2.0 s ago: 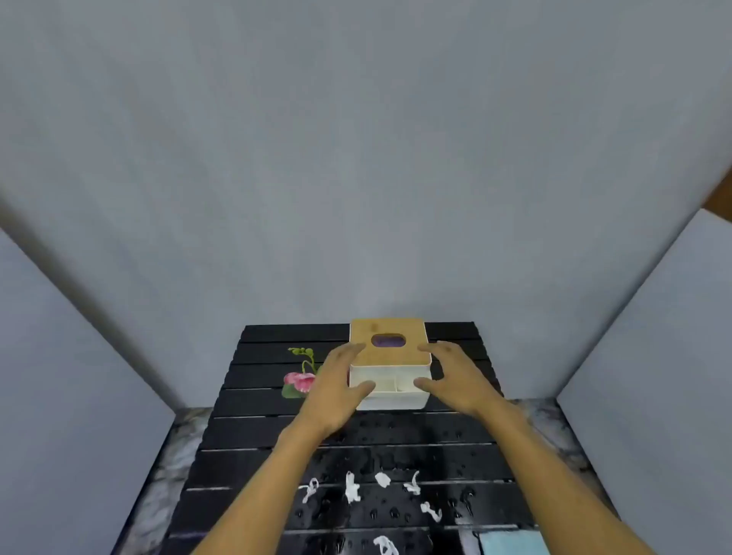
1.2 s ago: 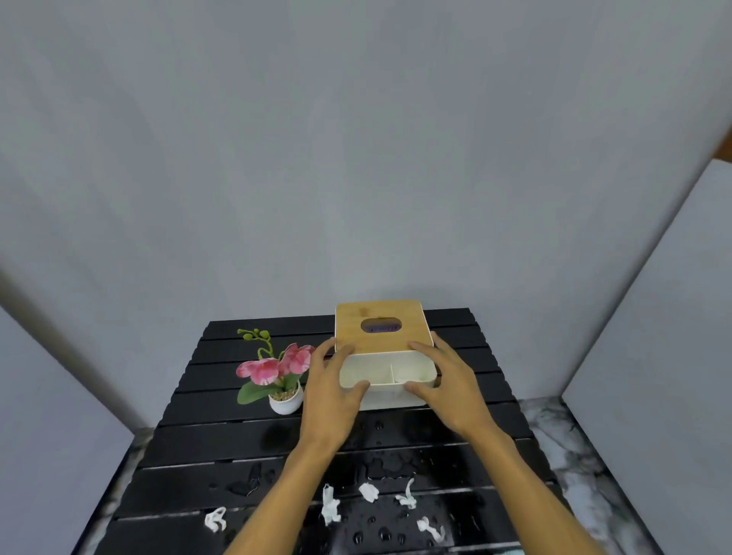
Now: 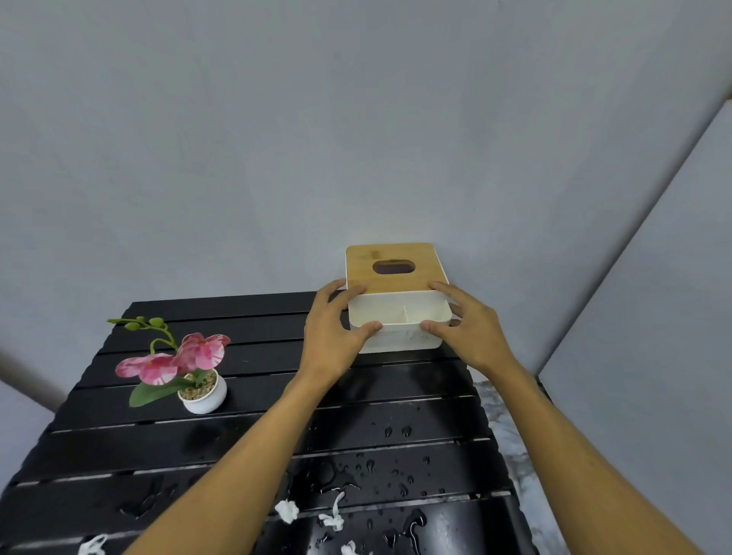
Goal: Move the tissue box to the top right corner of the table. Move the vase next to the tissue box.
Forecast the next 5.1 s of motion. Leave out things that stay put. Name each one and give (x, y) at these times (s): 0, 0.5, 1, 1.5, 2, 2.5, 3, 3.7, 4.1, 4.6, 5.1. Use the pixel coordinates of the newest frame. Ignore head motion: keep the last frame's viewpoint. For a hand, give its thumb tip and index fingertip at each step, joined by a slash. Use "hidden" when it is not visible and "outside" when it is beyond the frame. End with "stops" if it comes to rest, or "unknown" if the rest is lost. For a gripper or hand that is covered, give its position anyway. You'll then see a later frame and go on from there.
small white vase with pink orchid: (189, 372) (189, 372) (189, 372) (189, 372) (239, 342) (278, 315) (308, 291) (316, 279) stops
left hand: (379, 322)/(366, 286) (364, 331)/(347, 289) (203, 450)/(207, 414) (135, 439)/(138, 403) (166, 405)/(169, 374) (224, 359)/(225, 332) (242, 346)/(247, 322) (244, 349)/(249, 325) (243, 347)/(249, 325) (245, 348)/(250, 326) (209, 381)/(216, 349)
right hand: (423, 322)/(430, 282) (427, 327)/(447, 292) (274, 408)/(295, 375) (165, 414)/(187, 383) (229, 366)/(244, 352) (276, 334)/(288, 319) (307, 309)/(314, 299) (314, 298)/(326, 288) (314, 292)/(327, 284) (309, 316)/(327, 298) (305, 390)/(312, 367)

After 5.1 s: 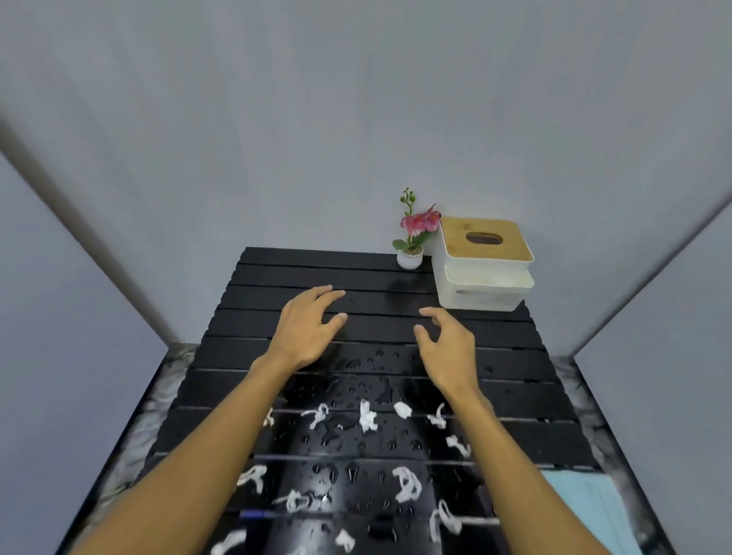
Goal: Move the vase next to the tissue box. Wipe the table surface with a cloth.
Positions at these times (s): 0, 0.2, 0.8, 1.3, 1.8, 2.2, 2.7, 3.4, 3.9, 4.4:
light blue cloth: (590, 511) (590, 511) (595, 550) (590, 551) (488, 547) (386, 540) outside outside outside (317, 502)
white paper scrap: (294, 500) (294, 500) (294, 500) (294, 500) (294, 500) (294, 500) (294, 500) (294, 500) (294, 500) (270, 500)
white paper scrap: (406, 484) (406, 484) (406, 484) (406, 484) (406, 484) (406, 484) (406, 484) (406, 484) (349, 464) (308, 433)
white paper scrap: (444, 521) (444, 521) (444, 521) (444, 521) (435, 524) (348, 528) (353, 538) (353, 538) (328, 526) hidden
white paper scrap: (345, 540) (345, 540) (345, 540) (345, 540) (345, 540) (341, 550) outside outside (319, 547) hidden
left hand: (342, 311)/(342, 289) (305, 338)/(307, 310) (189, 517)/(197, 467) stops
right hand: (419, 326)/(422, 310) (456, 366)/(457, 345) (542, 553)/(549, 485) (551, 553)/(556, 484) (455, 540)/(463, 482) (369, 527)/(371, 477) outside/(491, 513) outside/(418, 554) outside/(363, 540) (272, 535)/(295, 488)

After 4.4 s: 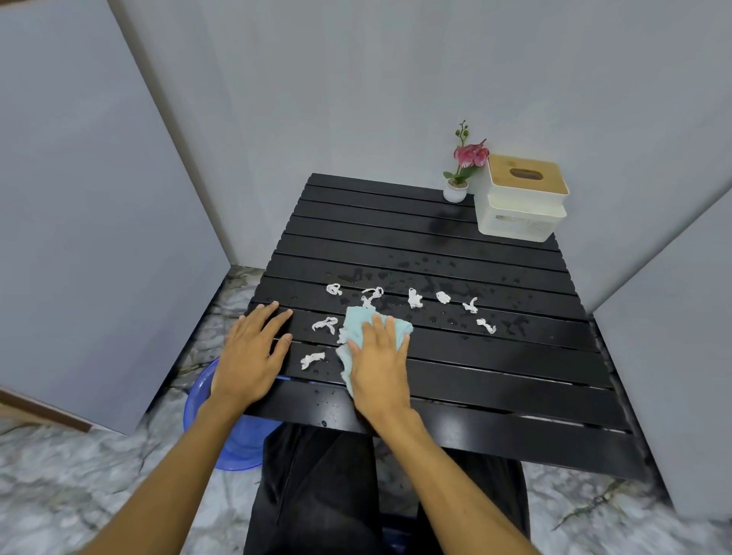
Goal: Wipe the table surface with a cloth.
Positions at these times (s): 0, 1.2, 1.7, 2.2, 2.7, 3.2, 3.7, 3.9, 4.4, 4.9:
light blue cloth: (373, 349) (472, 385) (385, 363) (443, 354) (552, 338) (511, 321) (399, 315) (408, 315) (541, 306) (538, 292)
left hand: (286, 333)/(287, 311) (287, 332)/(287, 311) (286, 333)/(287, 311) (286, 325)/(286, 304) (302, 298)/(301, 282) (305, 296)/(302, 279) (302, 297)/(302, 279) (301, 296)/(303, 278) (303, 297)/(303, 279) (307, 277)/(306, 261)
right hand: (347, 350)/(360, 331) (444, 376)/(465, 341) (363, 353)/(376, 326) (446, 318)/(445, 298) (540, 312)/(552, 298) (503, 304)/(512, 288) (396, 289)/(391, 280) (417, 280)/(403, 276) (527, 293)/(538, 277) (523, 283)/(540, 270)

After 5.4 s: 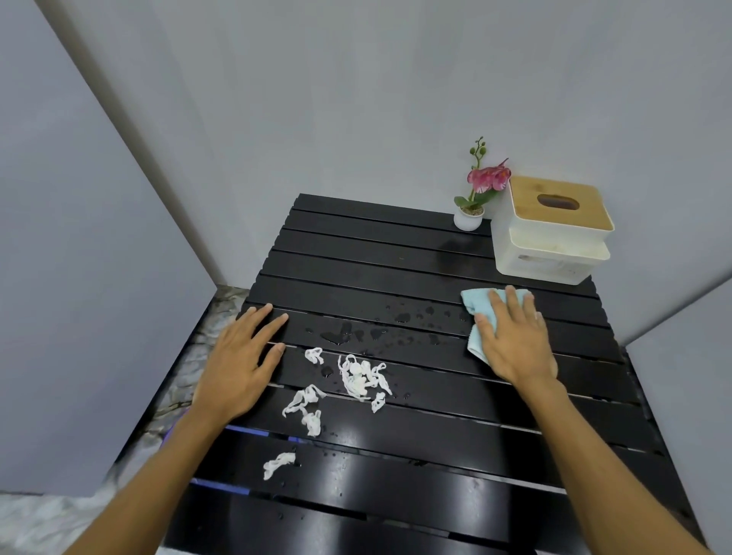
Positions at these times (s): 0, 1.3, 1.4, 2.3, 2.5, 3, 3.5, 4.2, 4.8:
light blue cloth: (495, 324) (503, 412) (502, 411) (388, 301) (340, 304) (336, 346) (450, 459) outside (340, 529)
left hand: (279, 344)/(283, 313) (259, 373)/(266, 338) (261, 372)/(267, 339) (265, 349)/(268, 315) (264, 349)/(267, 316) (224, 386)/(229, 345) (216, 445)/(224, 398) stops
right hand: (484, 316)/(495, 293) (491, 410)/(501, 367) (489, 408)/(497, 364) (381, 302)/(379, 278) (339, 308)/(326, 288) (321, 312)/(300, 299) (431, 469)/(431, 394) outside/(381, 461) outside/(331, 475)

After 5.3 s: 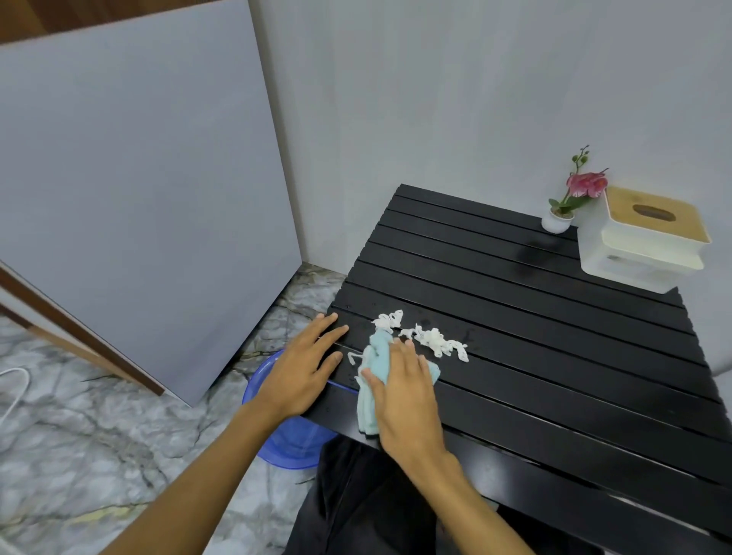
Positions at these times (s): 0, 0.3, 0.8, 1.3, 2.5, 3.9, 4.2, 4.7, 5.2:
light blue cloth: (389, 380) (523, 388) (529, 372) (458, 332) (442, 356) (433, 291) (428, 282) (329, 316) (298, 411)
left hand: (339, 351)/(345, 324) (343, 337)/(350, 310) (347, 337)/(349, 311) (348, 338)/(349, 311) (325, 366)/(326, 336) (242, 342)/(243, 315) (260, 331)/(260, 306) stops
right hand: (365, 367)/(383, 340) (515, 370)/(522, 328) (501, 355)/(527, 336) (442, 323)/(444, 305) (406, 380)/(429, 327) (416, 278)/(424, 265) (407, 278)/(416, 263) (317, 329)/(308, 310) (293, 382)/(275, 383)

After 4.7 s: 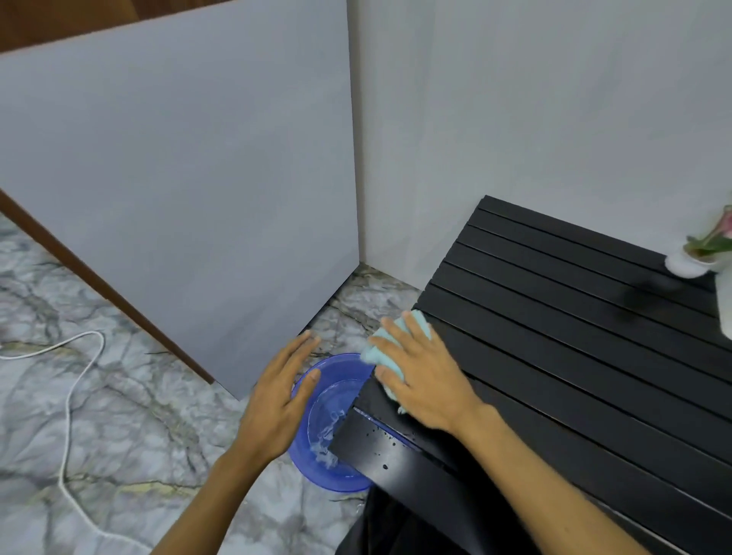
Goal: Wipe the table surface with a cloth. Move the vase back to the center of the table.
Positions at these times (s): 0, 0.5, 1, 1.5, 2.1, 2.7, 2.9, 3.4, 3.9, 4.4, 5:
light blue cloth: (396, 352) (358, 485) (456, 431) (417, 440) outside outside outside outside outside hidden hidden
left hand: (316, 369)/(319, 337) (319, 368)/(322, 335) (358, 370)/(365, 336) (371, 381)/(379, 344) (424, 414)/(425, 376) (427, 415)/(427, 376) (430, 420)/(429, 380) (435, 424)/(433, 385) (515, 353)/(512, 322) (535, 300)/(533, 282) (533, 298)/(535, 281)
right hand: (380, 366)/(372, 338) (355, 443)/(334, 440) (422, 448)/(437, 387) (385, 455)/(407, 409) outside/(697, 543) outside outside outside outside (690, 285)/(725, 277) (673, 253)/(694, 255)

